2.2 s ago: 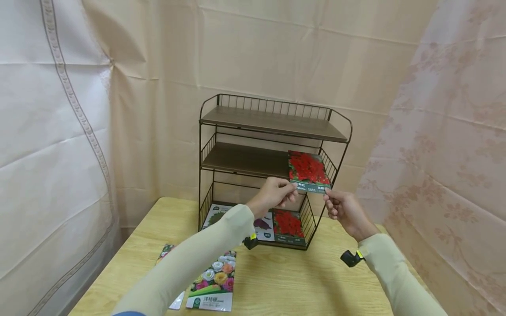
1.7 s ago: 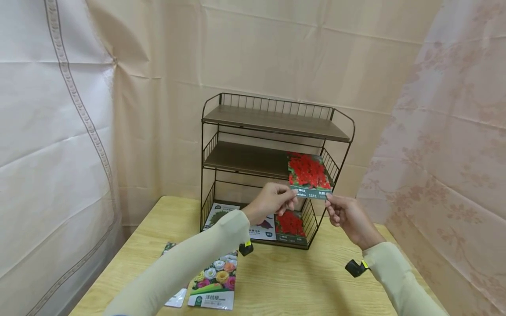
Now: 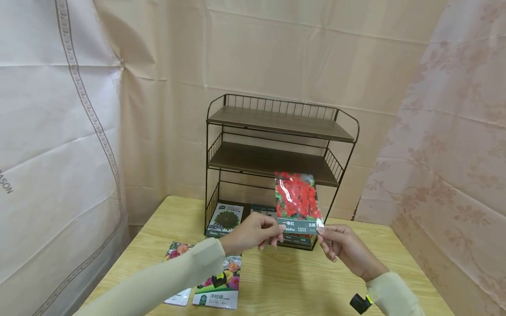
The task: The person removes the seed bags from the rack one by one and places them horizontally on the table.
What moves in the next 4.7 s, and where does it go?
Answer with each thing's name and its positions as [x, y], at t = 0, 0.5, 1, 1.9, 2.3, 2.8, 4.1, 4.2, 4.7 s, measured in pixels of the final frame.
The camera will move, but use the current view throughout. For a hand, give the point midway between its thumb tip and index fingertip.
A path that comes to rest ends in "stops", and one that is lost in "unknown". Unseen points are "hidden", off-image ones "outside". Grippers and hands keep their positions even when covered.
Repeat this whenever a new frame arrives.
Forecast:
red flower seed packet: [298, 202] [293, 212] [286, 222] [275, 242] [272, 251] [270, 259] [265, 277] stops
left hand: [284, 235] [278, 246] [270, 255] [260, 271] [257, 279] [255, 285] [250, 303] stops
right hand: [321, 237] [317, 248] [308, 258] [295, 274] [291, 282] [289, 290] [282, 310] stops

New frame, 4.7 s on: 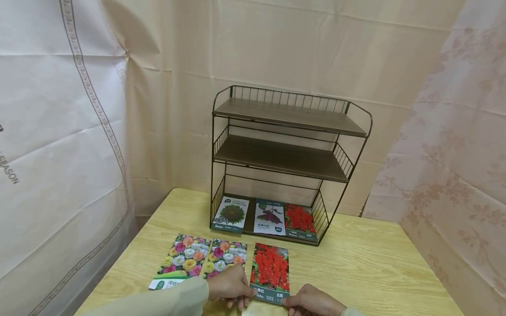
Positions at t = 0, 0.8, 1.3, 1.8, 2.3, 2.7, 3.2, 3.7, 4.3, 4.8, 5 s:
sunflower seed packet: [231, 214] [231, 214] [231, 214] [232, 213] [233, 212] [233, 211] [234, 212] [233, 212] [236, 213] [239, 211] [241, 211]
left hand: [253, 299] [234, 247] [220, 233] [218, 227] [218, 226] [218, 224] [217, 227] [220, 225] [224, 227] [228, 227] [230, 228]
right hand: [285, 308] [278, 266] [255, 236] [244, 229] [241, 225] [241, 225] [242, 227] [239, 229] [244, 229] [249, 228] [252, 229]

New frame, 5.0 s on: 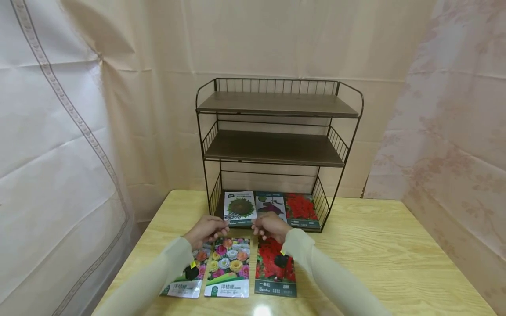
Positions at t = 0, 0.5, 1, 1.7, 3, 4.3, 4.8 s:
sunflower seed packet: [240, 208] [244, 210] [249, 211] [258, 215] [280, 227] [301, 238] [313, 248]
left hand: [230, 225] [232, 228] [238, 231] [247, 236] [269, 251] [291, 264] [303, 274]
right hand: [253, 224] [257, 227] [263, 230] [273, 235] [298, 251] [322, 267] [334, 278]

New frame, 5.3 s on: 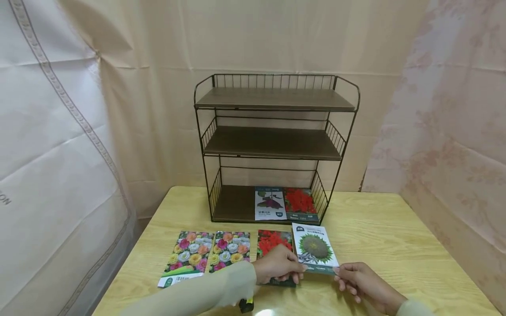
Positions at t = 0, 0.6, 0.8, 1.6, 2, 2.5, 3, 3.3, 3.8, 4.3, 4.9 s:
sunflower seed packet: [315, 248] [316, 254] [316, 255] [317, 256] [317, 258] [313, 267] stops
left hand: [305, 272] [307, 277] [306, 280] [303, 286] [296, 274] [275, 243] [259, 229] [253, 226] [247, 224] [251, 223] [256, 224]
right hand: [335, 276] [337, 281] [336, 284] [339, 288] [342, 284] [324, 258] [300, 238] [292, 231] [286, 223] stops

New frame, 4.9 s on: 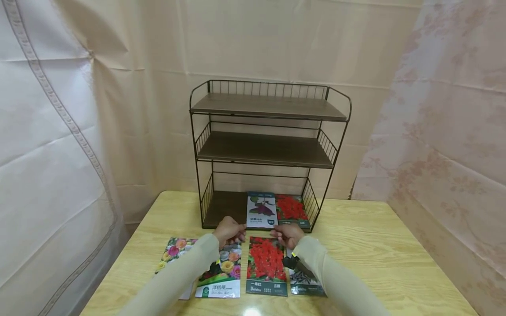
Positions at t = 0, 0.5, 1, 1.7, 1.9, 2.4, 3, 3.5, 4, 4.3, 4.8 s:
purple plant seed packet: [262, 210] [262, 210] [262, 212] [260, 214] [259, 214] [263, 212] [266, 212] [269, 214] [274, 218] [277, 220] [283, 226]
left hand: [247, 230] [249, 230] [248, 230] [252, 230] [252, 232] [254, 230] [257, 231] [262, 235] [267, 239] [270, 242] [276, 249]
right hand: [275, 227] [274, 226] [272, 231] [271, 229] [271, 230] [274, 229] [279, 232] [284, 235] [290, 239] [294, 242] [301, 249]

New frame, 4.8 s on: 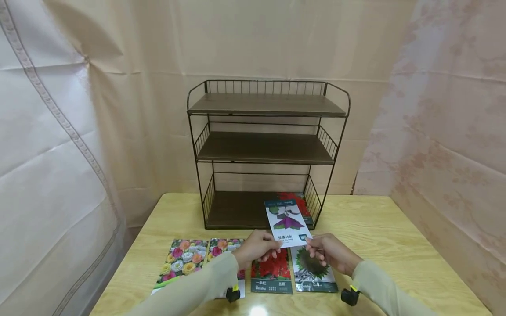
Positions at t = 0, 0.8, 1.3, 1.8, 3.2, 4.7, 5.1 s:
purple plant seed packet: [288, 223] [301, 232] [310, 236] [314, 241] [341, 245] [350, 258] [351, 257]
left hand: [282, 246] [295, 256] [303, 262] [308, 269] [334, 273] [345, 284] [344, 286]
right hand: [306, 245] [321, 256] [331, 263] [335, 269] [361, 274] [373, 285] [375, 286]

